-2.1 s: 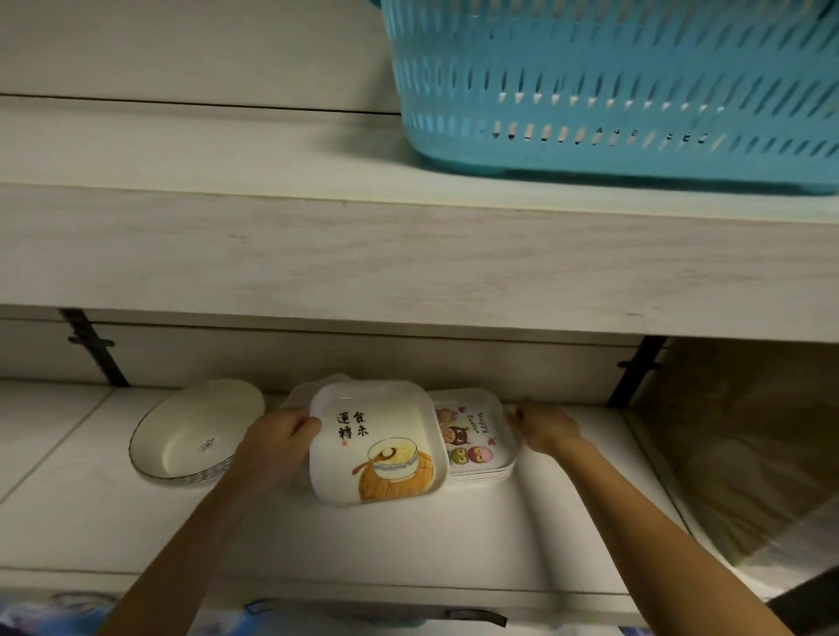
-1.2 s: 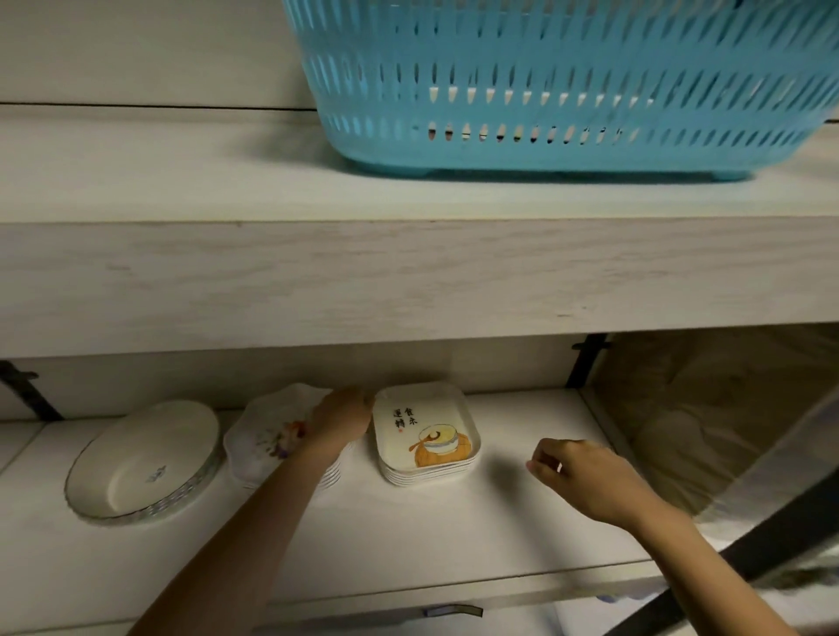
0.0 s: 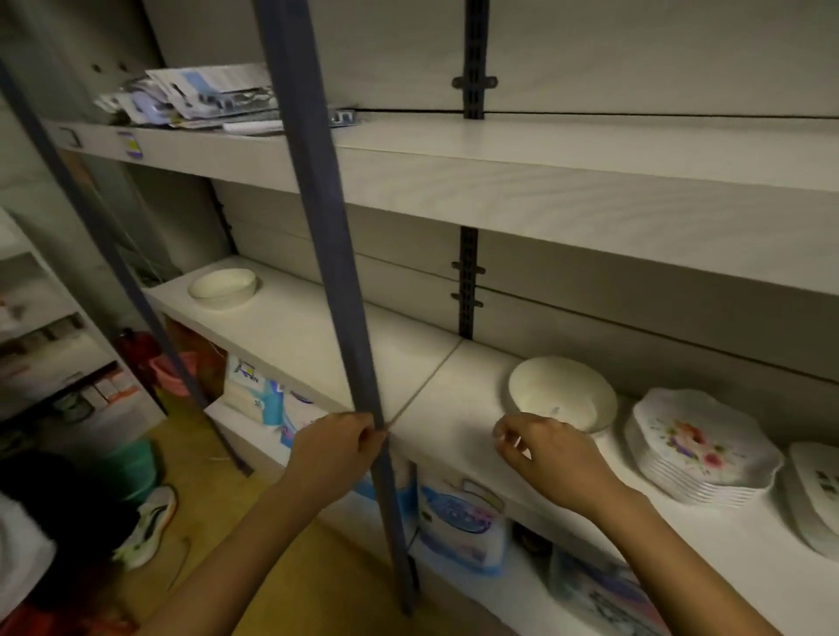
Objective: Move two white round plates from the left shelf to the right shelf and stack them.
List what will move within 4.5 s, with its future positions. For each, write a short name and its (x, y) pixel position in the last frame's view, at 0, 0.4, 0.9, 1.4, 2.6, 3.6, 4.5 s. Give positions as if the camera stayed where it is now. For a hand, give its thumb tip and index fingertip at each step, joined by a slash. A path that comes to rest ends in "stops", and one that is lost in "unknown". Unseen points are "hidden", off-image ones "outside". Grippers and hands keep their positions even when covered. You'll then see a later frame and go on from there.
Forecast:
white round plate: (223, 285) (223, 285) (223, 285) (223, 285) (215, 282) (225, 290) (223, 456)
white round plate: hidden hidden hidden hidden hidden (219, 280) (233, 374)
left hand: (385, 420)/(375, 431) (240, 409)/(227, 424) (174, 348)/(173, 355) (157, 292)/(158, 301) (178, 270)/(161, 273) (201, 278)/(193, 285) (228, 349)/(202, 363)
right hand: (494, 428)/(490, 431) (328, 414)/(329, 403) (241, 337)/(246, 329) (226, 293)/(234, 291) (232, 288)/(227, 297) (231, 315)/(214, 322) (207, 535)/(185, 544)

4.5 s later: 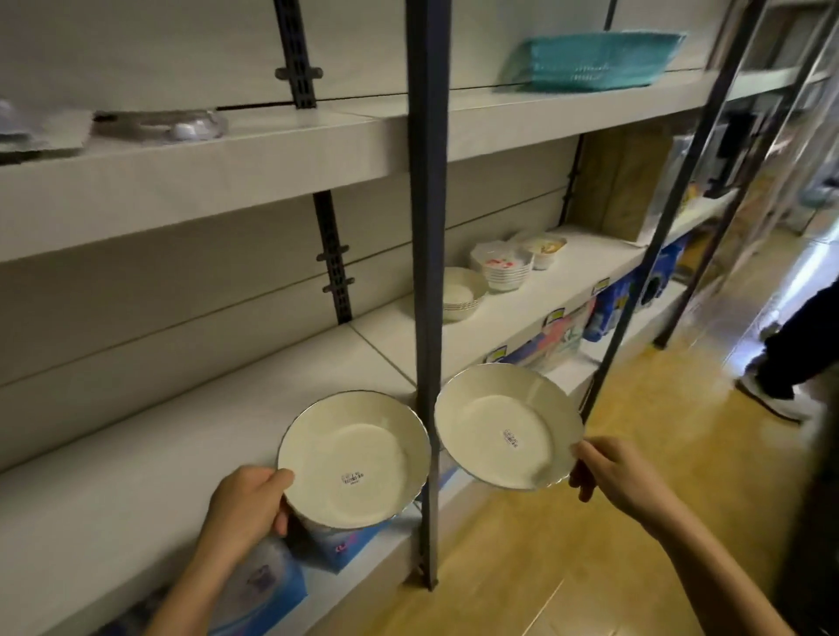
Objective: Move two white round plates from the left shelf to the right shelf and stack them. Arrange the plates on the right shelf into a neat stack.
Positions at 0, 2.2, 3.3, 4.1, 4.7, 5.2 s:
white round plate: (507, 426) (471, 266) hidden hidden hidden hidden
white round plate: (354, 459) (451, 318) (445, 289) (443, 314) (457, 307) (450, 312)
stack of white round plates: (458, 292) (458, 292) (458, 292) (451, 319) (460, 316) (446, 322)
left hand: (294, 468)/(292, 514) (469, 324)/(495, 330) (434, 281)/(431, 305) (437, 317)/(427, 323) (453, 289)/(431, 279) (497, 252)/(476, 260)
right hand: (573, 445)/(569, 480) (486, 268)/(503, 285) (503, 268)/(503, 283) (482, 299)/(474, 294) (512, 269)/(505, 275) (532, 246)/(531, 249)

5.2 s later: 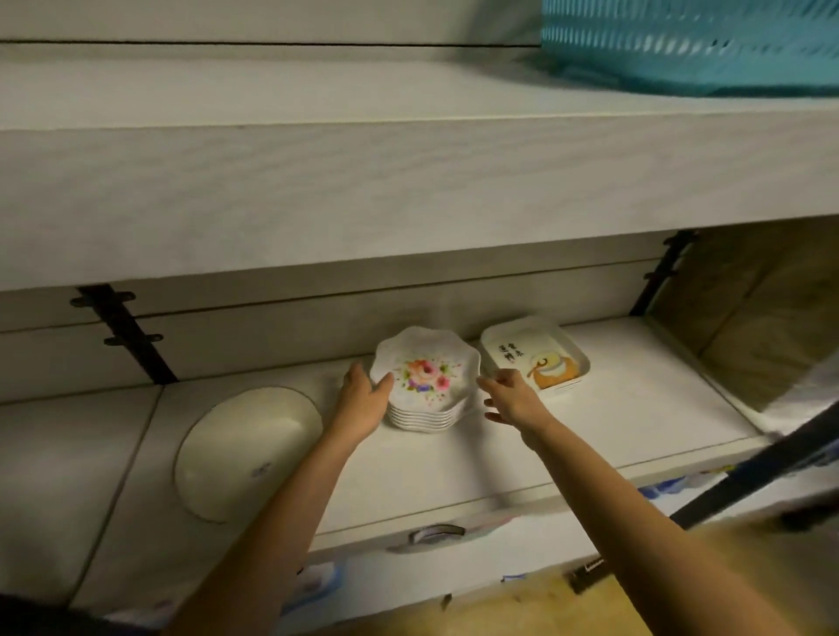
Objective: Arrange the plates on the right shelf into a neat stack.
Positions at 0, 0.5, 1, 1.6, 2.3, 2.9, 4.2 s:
square cartoon plate: (535, 355) (535, 355) (535, 355) (535, 355) (539, 354) (505, 368) (427, 436)
stack of scalloped floral plates: (425, 379) (426, 392) (552, 375) (663, 384) (670, 378) stops
stack of square cartoon plates: (535, 365) (535, 365) (535, 365) (535, 365) (540, 363) (506, 377) (426, 444)
left hand: (389, 374)/(365, 366) (389, 402)/(366, 386) (526, 388)/(516, 373) (657, 396)/(629, 384) (514, 360)/(491, 358) (480, 391)/(476, 376) (398, 418)/(380, 378)
right hand: (476, 377)/(493, 372) (466, 397)/(464, 386) (605, 381)/(593, 366) (723, 385)/(708, 377) (600, 328)/(577, 314) (555, 372)/(546, 346) (488, 422)/(490, 386)

